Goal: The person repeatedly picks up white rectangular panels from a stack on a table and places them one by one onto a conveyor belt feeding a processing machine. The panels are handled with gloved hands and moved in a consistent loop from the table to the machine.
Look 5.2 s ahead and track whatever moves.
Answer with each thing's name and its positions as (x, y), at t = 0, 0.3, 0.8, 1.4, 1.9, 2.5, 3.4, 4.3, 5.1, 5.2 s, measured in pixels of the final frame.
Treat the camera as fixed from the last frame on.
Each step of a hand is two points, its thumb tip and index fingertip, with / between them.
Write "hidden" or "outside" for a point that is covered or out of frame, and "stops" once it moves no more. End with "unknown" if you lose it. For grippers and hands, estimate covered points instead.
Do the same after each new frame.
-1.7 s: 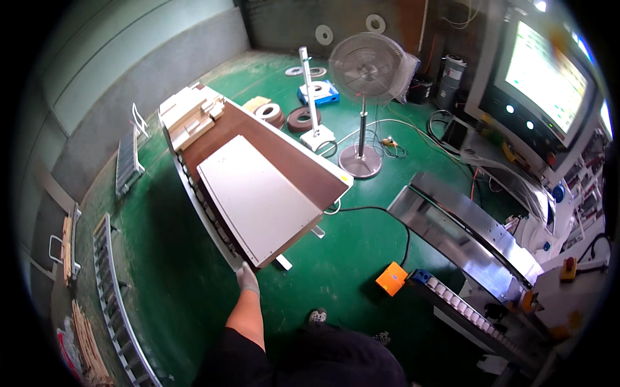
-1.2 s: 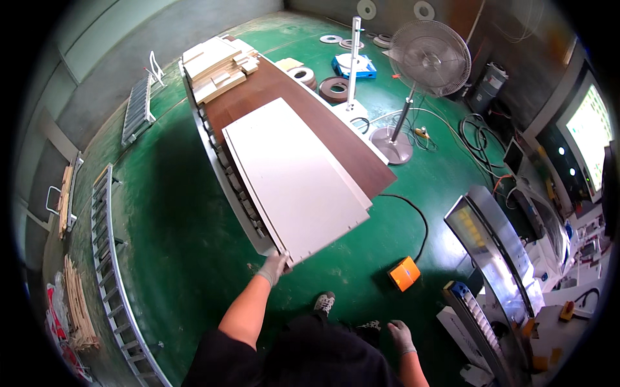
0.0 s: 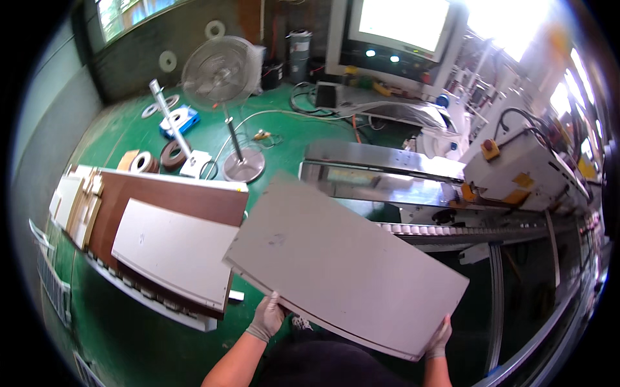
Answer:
white grooved rectangular panel: (341, 269) (430, 265) (504, 254) (515, 215) (536, 210) (507, 250) (578, 202) stops
white grooved rectangular panel: (174, 252) (174, 252) (174, 252) (174, 252) (174, 252) (174, 252) (177, 247) (194, 255) (272, 270) (283, 269)
left hand: (277, 291)/(289, 284) (344, 255)/(349, 256) (379, 245)/(382, 253) (395, 239)/(395, 251) (430, 241)/(424, 249) (377, 283)/(366, 282) (218, 299)/(218, 302) (220, 260)/(227, 259) (222, 293)/(228, 286) (226, 292)/(234, 286)
right hand: (448, 315)/(437, 312) (421, 360)/(415, 349) (425, 364)/(419, 354) (437, 352)/(429, 344) (469, 346)/(463, 337) (497, 323)/(499, 325) (376, 306)/(379, 302) (314, 302)/(316, 300) (393, 259)/(383, 257) (402, 264)/(394, 265)

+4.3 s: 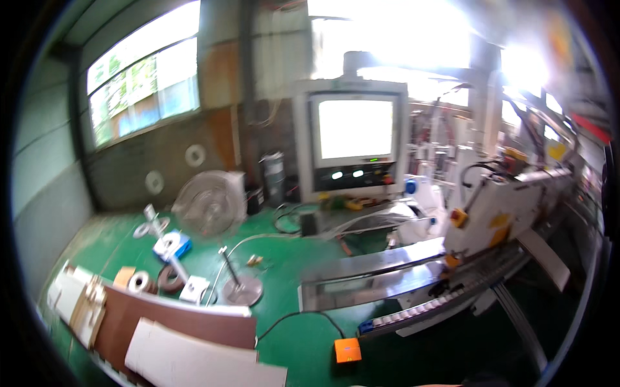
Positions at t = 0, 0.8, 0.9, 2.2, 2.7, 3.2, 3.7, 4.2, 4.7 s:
white grooved rectangular panel: (213, 372) (276, 379) (286, 375) (448, 312) (469, 269) (492, 256) (490, 297) (507, 290) (532, 253)
white grooved rectangular panel: (160, 341) (160, 341) (160, 341) (160, 341) (160, 341) (160, 341) (160, 341) (160, 341) (202, 363)
left hand: (240, 376)/(246, 375) outside outside (381, 329)/(369, 325) (388, 307)/(387, 319) (417, 301)/(416, 312) (445, 298)/(441, 303) (333, 349)/(318, 342) outside
right hand: outside (399, 342)/(390, 344) (408, 344)/(402, 347) outside outside (490, 381)/(478, 380) (519, 371)/(514, 368) (525, 349)/(523, 350) (413, 377)/(410, 377)

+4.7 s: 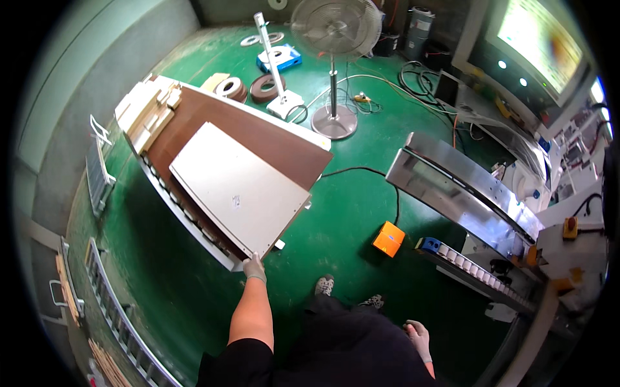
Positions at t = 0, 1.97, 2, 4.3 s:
white grooved rectangular panel: (235, 189) (386, 258) (395, 258) (544, 355)
left hand: (255, 251)/(255, 256) (305, 233)/(322, 233) (315, 230)/(332, 231) (486, 279)/(484, 274)
right hand: (412, 326)/(410, 322) (445, 355)/(437, 348) (438, 363)/(433, 353) outside

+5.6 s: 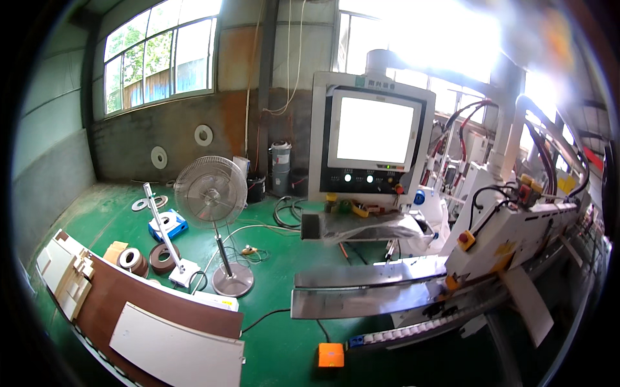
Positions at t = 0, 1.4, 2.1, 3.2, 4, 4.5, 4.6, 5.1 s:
white grooved rectangular panel: (179, 353) (187, 374) (290, 374) (428, 353) (465, 325) (480, 329) (487, 320) hidden
left hand: outside outside outside (366, 343)/(370, 348) (409, 333)/(410, 341) (434, 333)/(434, 343) (425, 354)/(418, 361) outside
right hand: outside (280, 379)/(272, 372) (402, 381)/(398, 383) outside outside outside (493, 382)/(496, 381) (388, 381)/(387, 373)

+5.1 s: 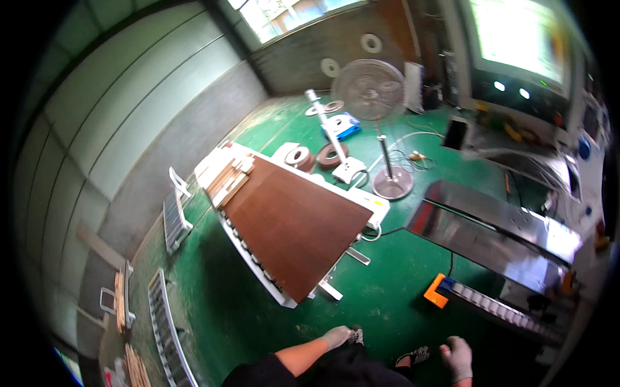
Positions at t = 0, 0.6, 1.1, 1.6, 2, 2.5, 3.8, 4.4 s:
left hand: (350, 335)/(347, 338) (277, 348)/(279, 352) (249, 347)/(251, 353) (216, 306)/(220, 309) (202, 293)/(204, 299) (200, 236)/(202, 238) (206, 179)/(209, 182) (206, 183)/(209, 186)
right hand: (442, 350)/(450, 341) (314, 305)/(320, 292) (284, 276)/(292, 262) (241, 244)/(247, 237) (230, 232)/(235, 228) (225, 218)/(227, 218) unknown

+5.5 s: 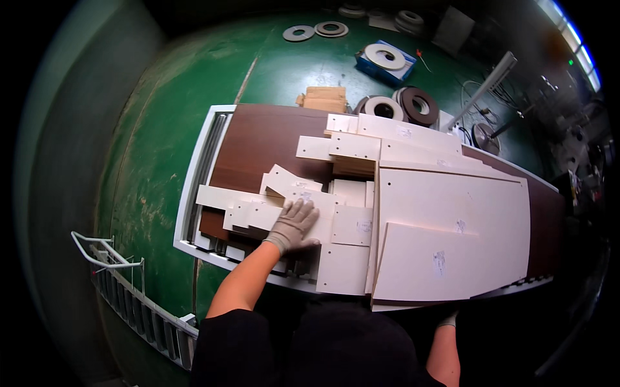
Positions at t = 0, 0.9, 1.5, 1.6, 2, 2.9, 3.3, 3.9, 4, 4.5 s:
stack of assorted white panels: hidden (432, 242) (433, 235) (436, 241) (446, 248) (455, 240) (468, 259) (497, 259) (504, 259) (525, 258)
left hand: (316, 243)/(315, 209) (325, 256)/(322, 254) (332, 256)/(334, 250) (339, 261)/(339, 251) (358, 264)/(353, 255) (371, 212)/(369, 199) (406, 236)/(391, 215) (450, 256)/(441, 226) (462, 255)/(454, 227) (501, 255)/(490, 228)

